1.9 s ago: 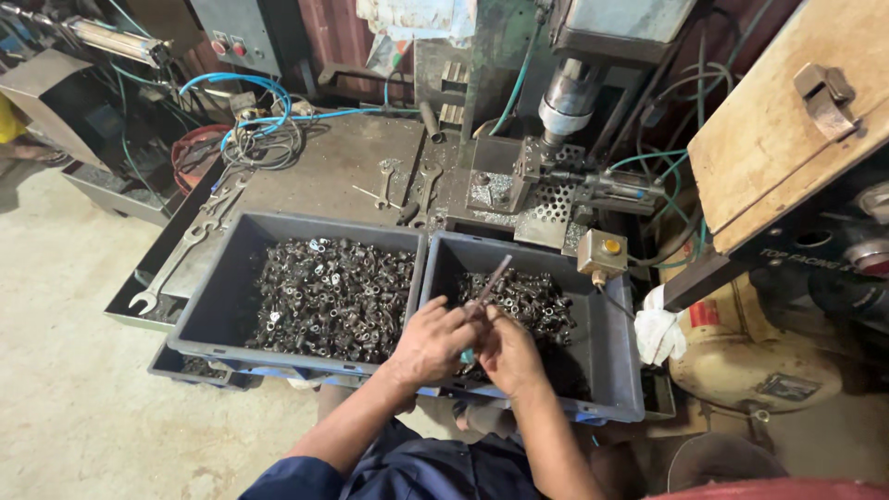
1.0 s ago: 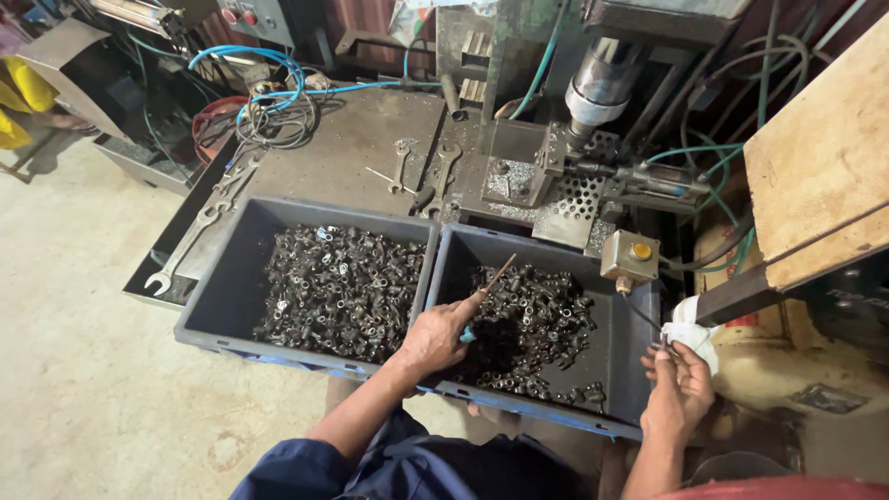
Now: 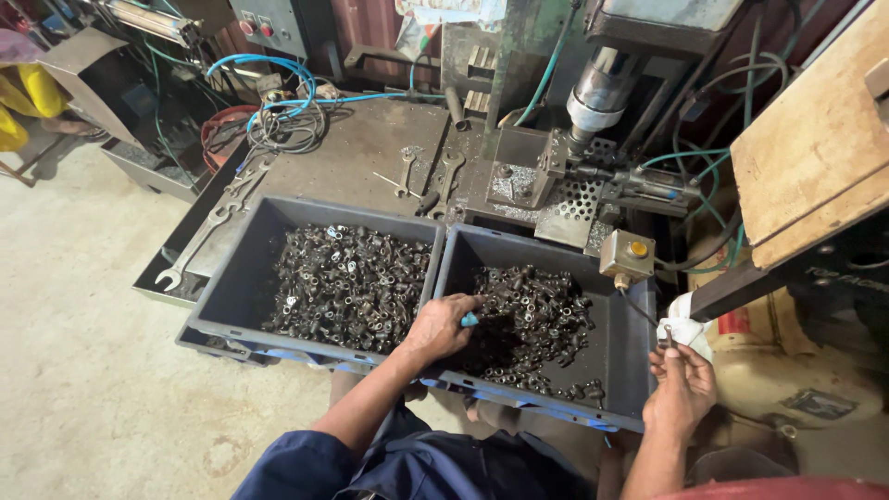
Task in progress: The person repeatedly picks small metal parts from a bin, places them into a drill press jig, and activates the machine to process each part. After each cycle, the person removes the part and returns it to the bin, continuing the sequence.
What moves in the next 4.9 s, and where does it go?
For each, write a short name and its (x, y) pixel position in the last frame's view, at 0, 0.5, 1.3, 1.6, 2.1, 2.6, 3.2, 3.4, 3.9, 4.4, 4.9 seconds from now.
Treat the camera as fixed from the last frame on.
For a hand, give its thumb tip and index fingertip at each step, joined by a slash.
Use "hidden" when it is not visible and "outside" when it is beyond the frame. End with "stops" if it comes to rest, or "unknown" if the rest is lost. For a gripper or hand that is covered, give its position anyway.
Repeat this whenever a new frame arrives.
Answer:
thin metal file with teal handle: (478, 306) (491, 210) (577, 178) (578, 181) (530, 199) (324, 317) (326, 308) (321, 275) (328, 280) stops
small metal rocker part: (668, 337) (646, 344) (638, 347) (636, 348) (624, 352) (548, 333) (530, 306) (551, 259) (580, 185) stops
small metal rocker part: hidden hidden hidden hidden (544, 214) (540, 251) (534, 297) (532, 312) stops
left hand: (470, 323)/(482, 300) (496, 234)/(504, 221) (557, 172)/(556, 172) (559, 172)/(554, 176) (535, 229)/(548, 214) (329, 296)/(332, 283) (342, 288)/(345, 278) (341, 305)/(336, 289) (344, 318)/(341, 295) stops
right hand: (669, 351)/(681, 348) (643, 361)/(655, 357) (636, 365)/(647, 359) (636, 367)/(646, 360) (633, 363)/(636, 355) (564, 333)/(554, 326) (543, 308)/(540, 299) (564, 267)/(562, 258) (589, 177)/(594, 174) (590, 210)/(601, 194) (624, 262)/(640, 245)

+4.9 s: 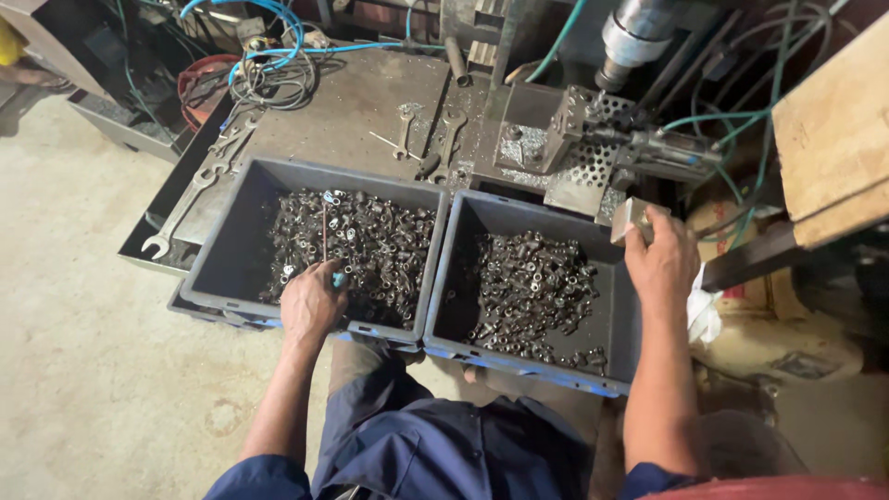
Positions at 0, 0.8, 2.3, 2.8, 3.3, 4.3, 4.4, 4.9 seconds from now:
thin metal file with teal handle: (325, 249) (325, 249) (310, 221) (426, 277) (489, 267) (472, 237) (491, 195) (582, 140)
small metal rocker part: hidden hidden hidden (460, 301) (487, 320) (657, 319) (657, 319) (647, 317)
left hand: (346, 283)/(340, 263) (342, 271)/(335, 256) (315, 247)/(317, 245) (447, 287)/(448, 273) (484, 309)/(488, 301) (479, 243)/(483, 225) (495, 203)/(502, 185) (555, 134)/(553, 136)
right hand: (631, 230)/(649, 212) (595, 279)/(586, 272) (539, 323)/(552, 297) (493, 301)/(472, 290) (500, 329)/(491, 313) (659, 332)/(670, 329) (657, 331)/(669, 328) (649, 334)/(658, 328)

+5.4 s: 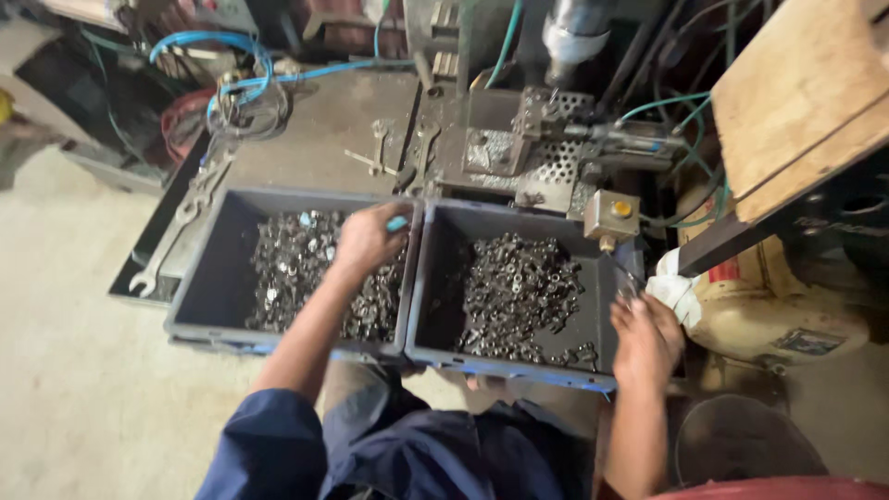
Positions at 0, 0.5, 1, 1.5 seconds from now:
thin metal file with teal handle: (399, 222) (314, 234) (316, 234) (289, 231)
small metal rocker part: (628, 292) (567, 153) (557, 143) (568, 132)
left hand: (409, 230)/(408, 210) (319, 264)/(320, 268) (319, 267)/(319, 267) (304, 265)/(304, 260)
right hand: (639, 303)/(643, 292) (575, 146)/(577, 145) (565, 140)/(567, 125) (616, 220)/(636, 206)

